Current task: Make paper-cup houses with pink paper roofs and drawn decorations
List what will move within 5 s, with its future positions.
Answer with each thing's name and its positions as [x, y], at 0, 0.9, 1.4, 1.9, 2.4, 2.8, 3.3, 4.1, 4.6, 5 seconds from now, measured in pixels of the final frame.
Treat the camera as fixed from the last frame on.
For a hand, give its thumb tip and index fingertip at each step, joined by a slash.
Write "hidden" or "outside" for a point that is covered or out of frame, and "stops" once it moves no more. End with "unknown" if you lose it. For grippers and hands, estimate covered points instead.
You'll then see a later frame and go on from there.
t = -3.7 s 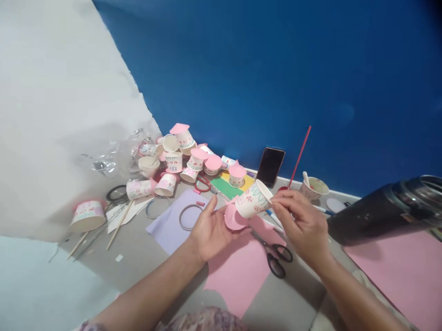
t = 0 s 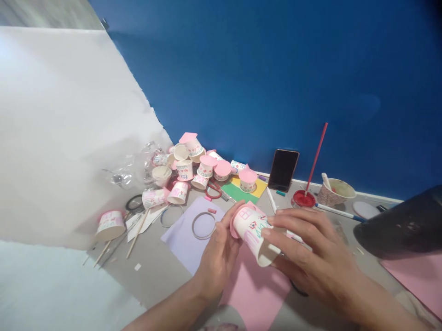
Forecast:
pink paper cone roof: [236, 221] [237, 220] [240, 214] [241, 212] [247, 208] [240, 219] [239, 222] [239, 223] [238, 209] [238, 210]
decorated paper cup: [256, 233] [259, 233] [259, 229] [265, 219] [271, 209] [262, 220] [261, 223] [262, 224] [257, 218] [255, 220]
left hand: [218, 217]/[245, 203] [220, 220]/[250, 205] [213, 217]/[237, 202] [224, 209]/[238, 197] [232, 213]/[235, 193] [228, 200]/[238, 185] [235, 199]/[245, 189] [233, 202]/[244, 188] [228, 195]/[237, 191] [237, 197]/[247, 196]
right hand: [277, 245]/[262, 239] [277, 249]/[267, 231] [278, 238]/[267, 233] [280, 233]/[281, 202] [282, 215]/[274, 199] [273, 224]/[265, 206] [272, 234]/[265, 206] [271, 237]/[265, 206] [275, 230]/[267, 214] [276, 230]/[261, 223]

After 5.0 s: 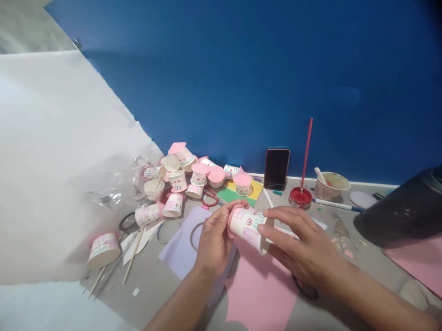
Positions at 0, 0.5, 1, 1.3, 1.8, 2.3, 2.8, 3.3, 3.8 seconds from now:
pink paper cone roof: [233, 220] [241, 208] [269, 194] [279, 184] [295, 184] [287, 200] [301, 207] [305, 207] [259, 191]
decorated paper cup: [251, 228] [262, 214] [289, 213] [294, 204] [298, 209] [269, 211] [281, 209] [285, 208] [269, 211]
left hand: [230, 206]/[241, 203] [221, 214]/[236, 209] [250, 220]/[245, 200] [262, 221]/[262, 218] [266, 215]/[267, 216] [254, 216]/[257, 222] [261, 224]/[265, 231] [264, 224]/[264, 228] [254, 217]/[254, 215]
right hand: [274, 236]/[257, 231] [271, 227]/[272, 201] [292, 198]/[268, 212] [295, 200]/[275, 208] [299, 222]/[278, 210] [297, 188]/[289, 187] [288, 212]/[282, 199] [289, 211]/[283, 198] [301, 187]/[295, 188]

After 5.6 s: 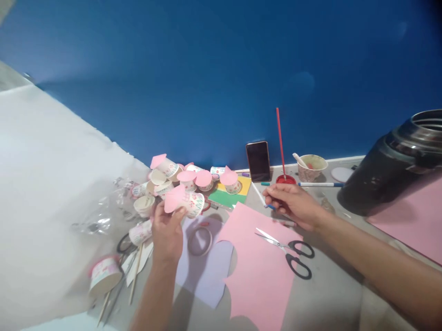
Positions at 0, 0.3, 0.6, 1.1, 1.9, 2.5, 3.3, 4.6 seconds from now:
pink paper cone roof: hidden [183, 196] [152, 217] [180, 216] stops
decorated paper cup: hidden [199, 202] [171, 221] [187, 225] [187, 220] stops
right hand: [261, 189]/[264, 197] [259, 194]/[264, 201] [254, 202]/[265, 214] [254, 209]/[264, 220] [362, 127]/[332, 171] [303, 212]/[298, 236] [266, 223]/[266, 234] [283, 221]/[284, 222]

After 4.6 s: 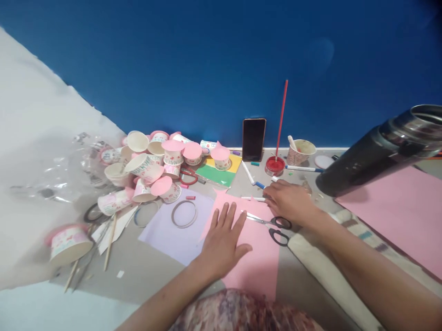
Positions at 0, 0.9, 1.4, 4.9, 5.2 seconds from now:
plain white paper cup: hidden hidden hidden [23, 176] [108, 185]
white marker with pink tip: [254, 199] [254, 194] [307, 159] [281, 191] [281, 191]
left hand: [248, 246]/[245, 212] [231, 241]/[234, 228] [249, 213]/[251, 215] outside unknown
right hand: [268, 198]/[268, 200] [268, 197]/[269, 200] [296, 167]/[294, 165] unknown

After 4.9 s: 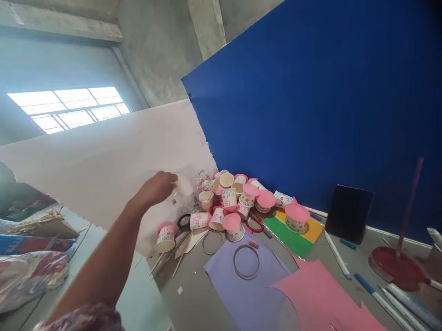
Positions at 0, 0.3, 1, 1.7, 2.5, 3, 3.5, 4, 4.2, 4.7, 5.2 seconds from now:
plain white paper cup: [182, 186] [214, 207] [387, 324] [308, 264] [316, 272] [323, 289] [323, 282] [326, 289] [322, 281] [325, 271] [326, 279]
black-handled scissors: outside outside outside outside [389, 328] [390, 330] [384, 330] [385, 326] stops

